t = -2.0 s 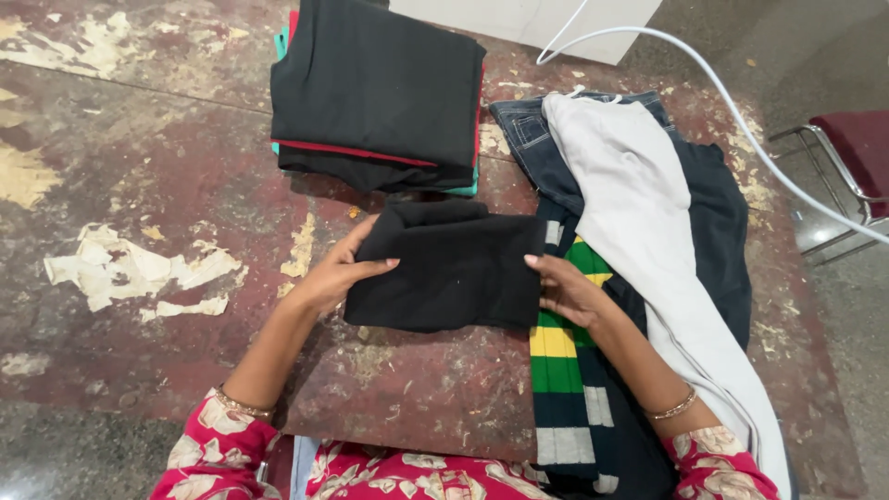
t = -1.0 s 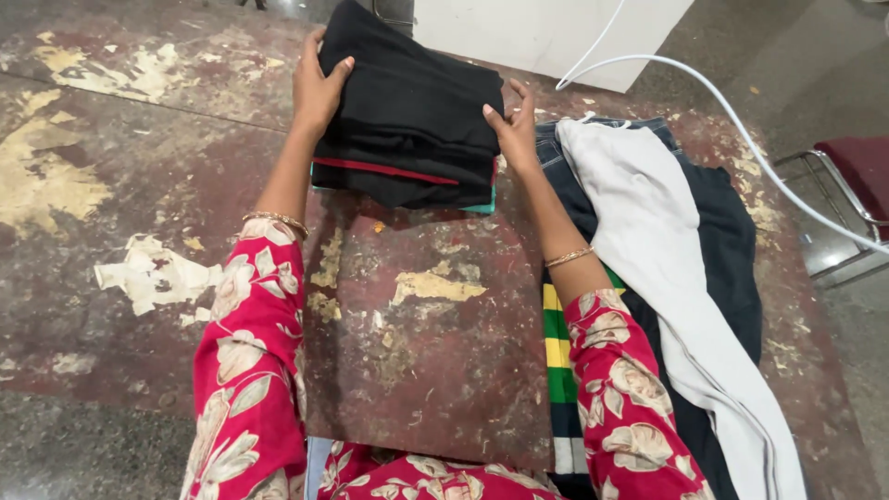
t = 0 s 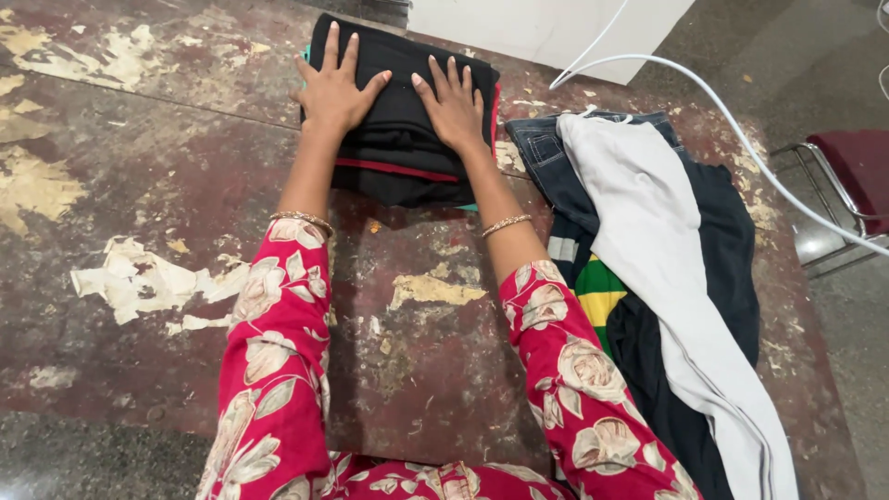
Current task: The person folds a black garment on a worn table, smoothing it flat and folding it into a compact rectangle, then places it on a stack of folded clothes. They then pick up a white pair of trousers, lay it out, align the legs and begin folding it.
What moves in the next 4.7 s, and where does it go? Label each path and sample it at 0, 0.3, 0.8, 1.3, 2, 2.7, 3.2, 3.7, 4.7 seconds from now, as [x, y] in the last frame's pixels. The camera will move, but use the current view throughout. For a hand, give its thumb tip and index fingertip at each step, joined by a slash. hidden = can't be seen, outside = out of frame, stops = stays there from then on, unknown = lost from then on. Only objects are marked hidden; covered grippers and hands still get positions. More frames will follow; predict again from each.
white trousers: [667, 264] [667, 264] [667, 264] [667, 264] [688, 275] [602, 336] [572, 297] [551, 296] [530, 336]
left hand: [388, 79]/[350, 34] [387, 83]/[347, 38] [385, 82]/[344, 38] [373, 99]/[371, 76] [476, 264]/[489, 252] [489, 321]/[499, 271] [414, 223]/[460, 224] [461, 269]/[457, 206] [443, 244]/[458, 213]
right hand: [414, 85]/[432, 57] [415, 86]/[436, 59] [435, 104]/[455, 79] [562, 183]/[574, 163] [664, 198]/[677, 183] [613, 297]/[591, 279] [618, 261]/[622, 229] [574, 271]/[561, 248] [543, 301]/[514, 283]

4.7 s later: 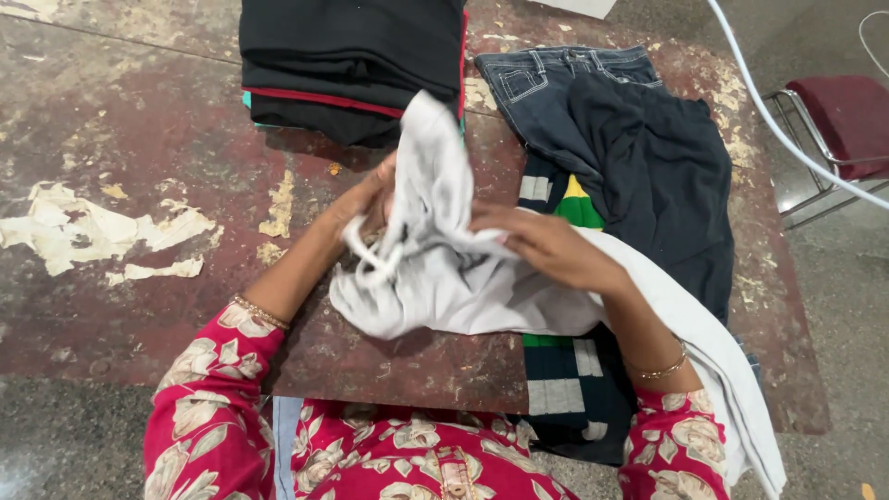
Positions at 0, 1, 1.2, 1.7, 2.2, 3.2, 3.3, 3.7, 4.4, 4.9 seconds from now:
white trousers: [493, 278] [336, 233] [369, 256] [376, 229] [381, 238] [369, 229] [369, 207] [384, 234] [376, 236] [375, 240]
left hand: [405, 185]/[424, 153] [78, 125]/[50, 112] [47, 164]/[22, 155] [166, 142]/[134, 116] [199, 157]/[164, 129] unknown
right hand: [505, 241]/[476, 222] [641, 286]/[622, 254] [757, 242]/[719, 227] [626, 151]/[659, 123] [657, 131]/[677, 139] [740, 90]/[758, 97] [698, 86]/[712, 85] [641, 126]/[645, 117] [667, 223]/[678, 214] [661, 225]/[663, 198]

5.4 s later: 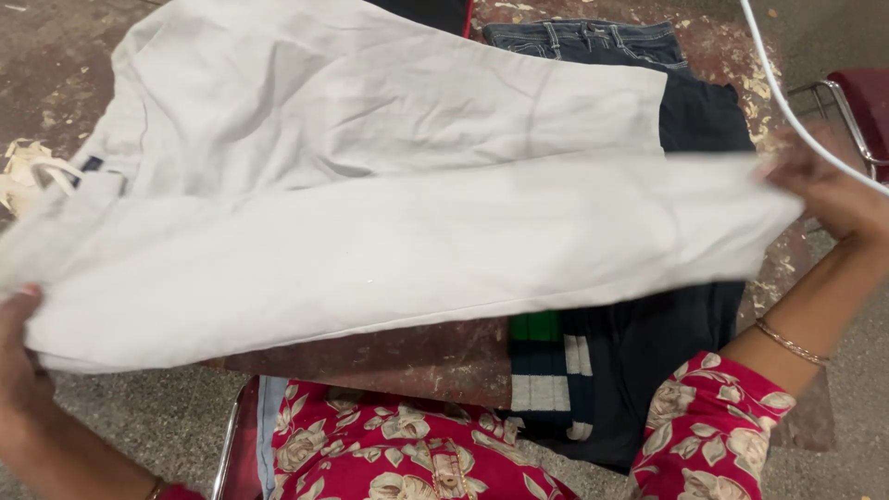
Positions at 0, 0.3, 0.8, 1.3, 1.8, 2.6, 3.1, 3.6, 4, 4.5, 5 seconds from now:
white trousers: [375, 201] [378, 209] [376, 204] [384, 201] [389, 215] [391, 215] [363, 180] [392, 160] [388, 164] [380, 167] [381, 157]
left hand: [43, 291]/[27, 276] [99, 311]/[46, 294] [389, 312]/[391, 247] [394, 340]/[408, 296] [271, 174]/[258, 128] [167, 91]/[136, 64] outside outside [155, 181]/[95, 156] [81, 207]/[60, 199] [64, 245]/[18, 222]
right hand: [763, 178]/[774, 156] [700, 211]/[712, 190] [645, 141]/[668, 135] [712, 115]/[733, 112] [698, 144]/[709, 134] [725, 135]/[738, 100] [736, 109]/[753, 82] [681, 125]/[701, 102] [692, 211]/[697, 196] [693, 222]/[701, 214] [684, 215]/[699, 211]

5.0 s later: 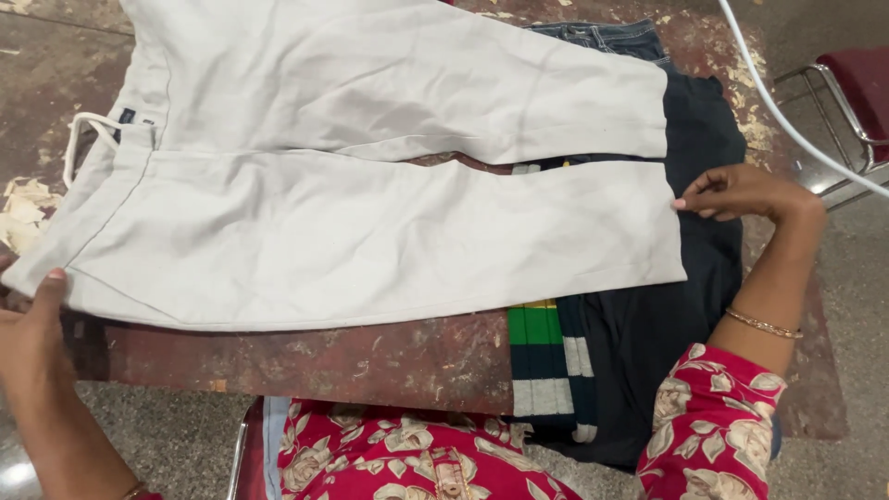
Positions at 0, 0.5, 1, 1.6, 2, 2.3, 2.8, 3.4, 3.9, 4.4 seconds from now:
white trousers: [368, 167] [372, 166] [367, 167] [376, 164] [373, 164] [373, 164] [373, 168] [366, 210] [372, 195] [367, 204]
left hand: [60, 274]/[14, 254] [54, 284]/[18, 266] [77, 309]/[49, 279] [272, 278]/[255, 237] [309, 334]/[317, 300] [274, 300]/[271, 278] [107, 296]/[60, 306] [40, 336]/[19, 330] [100, 94]/[54, 46] [149, 35]/outside
right hand: [673, 204]/[689, 199] [691, 167]/[698, 166] [679, 194]/[683, 182] [707, 200]/[706, 191] [678, 173]/[682, 142] [550, 233]/[536, 196] [563, 325]/[549, 289] [600, 366]/[569, 339] [655, 138]/[660, 119] [677, 94]/[683, 85]

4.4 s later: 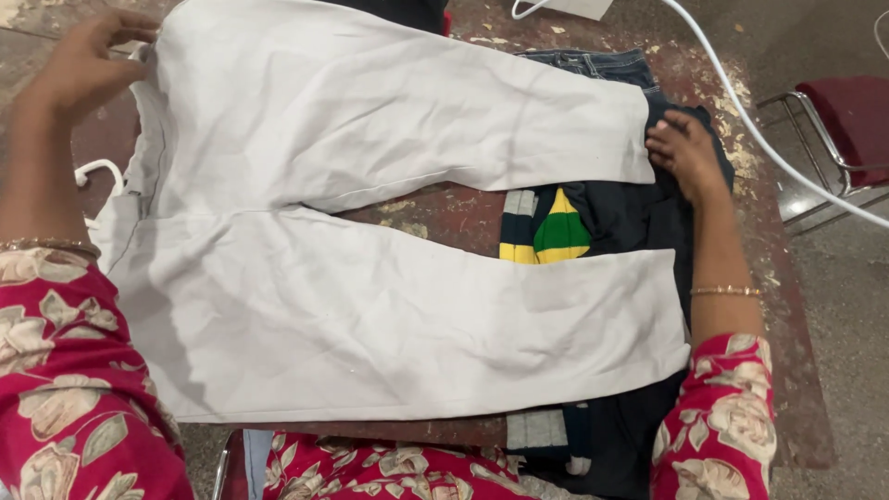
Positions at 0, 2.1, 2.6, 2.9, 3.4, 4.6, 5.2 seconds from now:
white trousers: [358, 233] [382, 329] [384, 335] [381, 331] [375, 240] [345, 257] [333, 259]
right hand: [659, 125]/[665, 116] [710, 275]/[704, 252] [665, 290]/[678, 273] [687, 276]/[694, 265] [642, 193]/[656, 181] [640, 196]/[639, 197] [630, 198]/[643, 194]

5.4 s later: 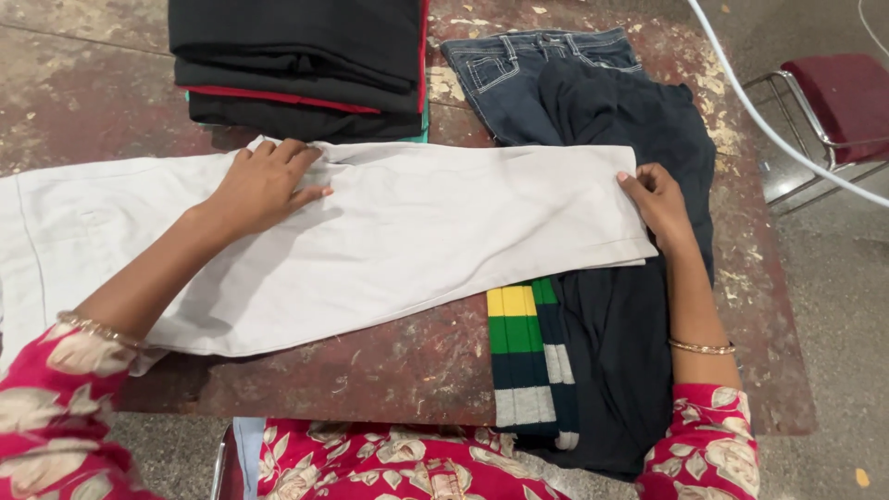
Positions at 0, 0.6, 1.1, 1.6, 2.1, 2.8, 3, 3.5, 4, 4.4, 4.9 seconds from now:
white trousers: [320, 243] [318, 242] [332, 238] [358, 244] [360, 248] [367, 253] [369, 255] [362, 247] [369, 235] stops
left hand: [324, 193]/[316, 151] [296, 158]/[284, 150] [290, 155]/[266, 145] [325, 147]/[319, 138] [319, 157]/[329, 141] [319, 149]/[322, 144] [321, 152]/[325, 148] [405, 280]/[403, 247] [417, 306]/[403, 293] [405, 324]/[394, 305] [411, 316]/[407, 305]
right hand: [619, 176]/[630, 182] [617, 172]/[621, 158] [691, 168]/[698, 146] [664, 175]/[672, 167] [660, 164]/[666, 147] [598, 170]/[607, 164] [598, 172]/[607, 163] [673, 209]/[682, 222] [692, 212]/[704, 218] [671, 221]/[681, 229] [649, 203]/[659, 193]

